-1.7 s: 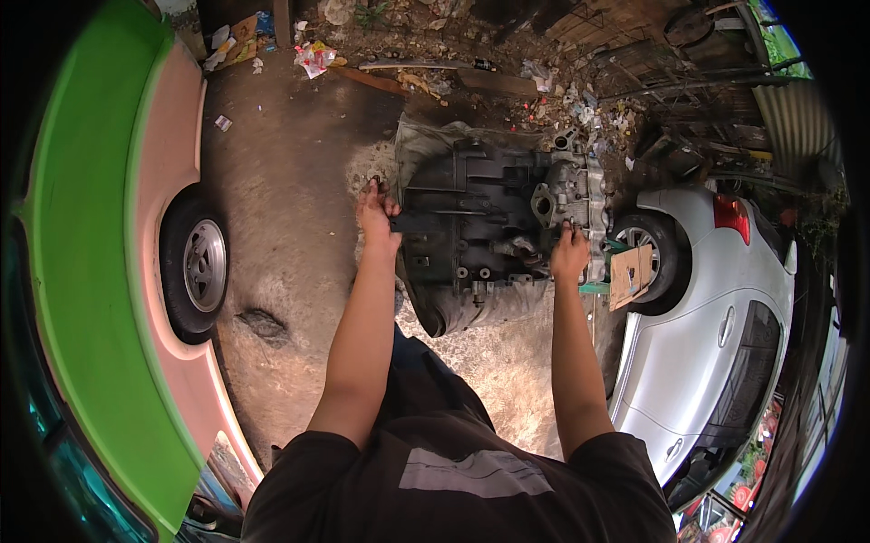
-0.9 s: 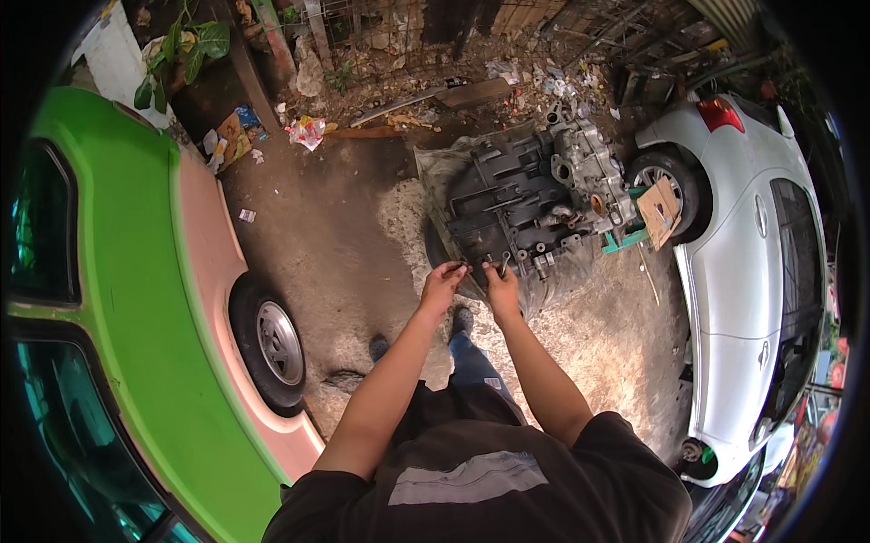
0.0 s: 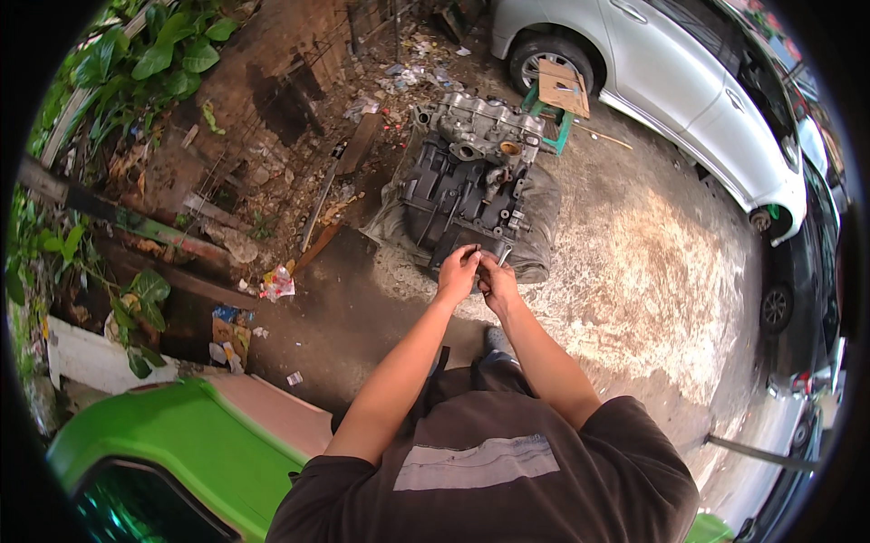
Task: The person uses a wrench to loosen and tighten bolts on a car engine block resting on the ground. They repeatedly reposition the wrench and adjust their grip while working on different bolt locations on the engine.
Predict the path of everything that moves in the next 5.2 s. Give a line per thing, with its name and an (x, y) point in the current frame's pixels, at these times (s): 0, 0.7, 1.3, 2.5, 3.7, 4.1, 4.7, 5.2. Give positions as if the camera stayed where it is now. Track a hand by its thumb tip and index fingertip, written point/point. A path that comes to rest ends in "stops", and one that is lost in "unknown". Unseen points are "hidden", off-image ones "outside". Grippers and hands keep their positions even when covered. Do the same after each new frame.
small metal wrench: (503, 257) (494, 261) (482, 234) (521, 261) (510, 257) stops
left hand: (478, 255)/(476, 248) (453, 254)/(459, 224) (465, 222)/(481, 206) (504, 228)/(515, 224) (495, 253)/(513, 238) stops
right hand: (481, 255)/(478, 253) (475, 250)/(478, 250) (473, 232)/(479, 230) (509, 246)/(510, 247) (498, 247)/(500, 248) (499, 248)/(500, 247) stops

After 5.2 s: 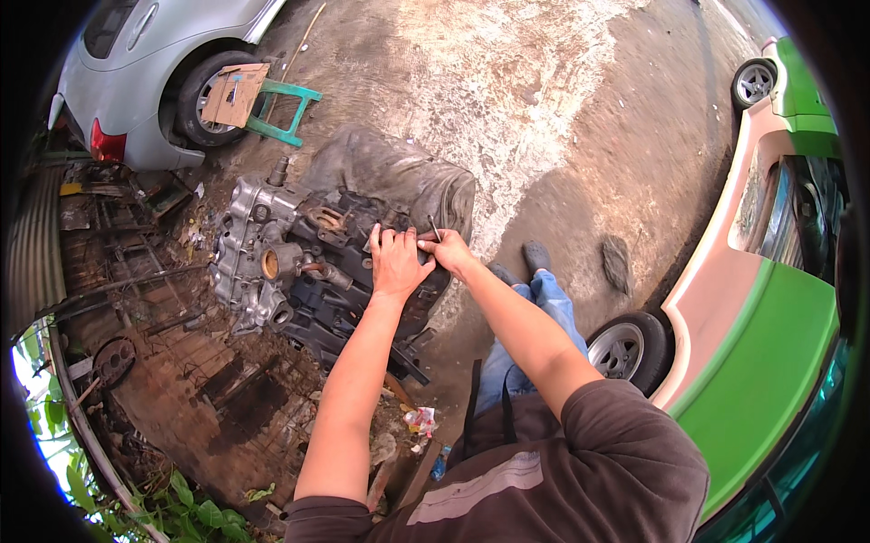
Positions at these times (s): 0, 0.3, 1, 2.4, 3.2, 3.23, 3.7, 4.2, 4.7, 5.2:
small metal wrench: (435, 229) (432, 231) (437, 228) (437, 233) (442, 228) (442, 227) (441, 226) (445, 225) (451, 218) (453, 220)
left hand: (429, 258)/(411, 229) (407, 243)/(400, 229) (399, 247)/(393, 242) (400, 251)/(397, 242) (360, 321)/(362, 305) (361, 323)/(364, 307) (354, 324)/(351, 312) (357, 320)/(353, 308) (382, 304)/(385, 301) (383, 304)/(385, 303)
right hand: (418, 244)/(418, 243) (417, 243)/(417, 241) (413, 245)/(415, 239) (417, 245)/(419, 244) (422, 243)/(423, 243) (423, 243)/(424, 243) (425, 240)/(424, 239) (429, 235)/(427, 237) (435, 233)/(433, 232) (435, 236)/(431, 231)

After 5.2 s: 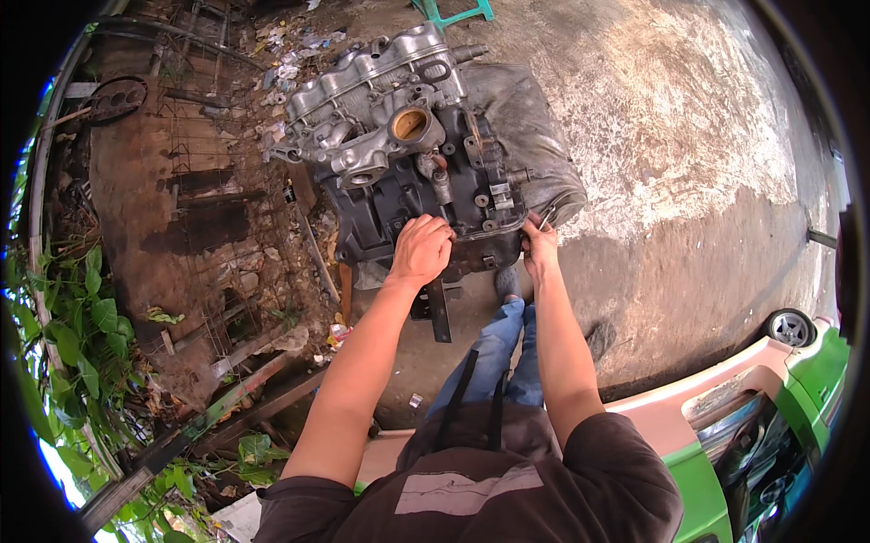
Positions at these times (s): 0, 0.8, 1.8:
right hand: (521, 218)/(520, 210) (511, 213)/(512, 209) (506, 210)/(507, 208)

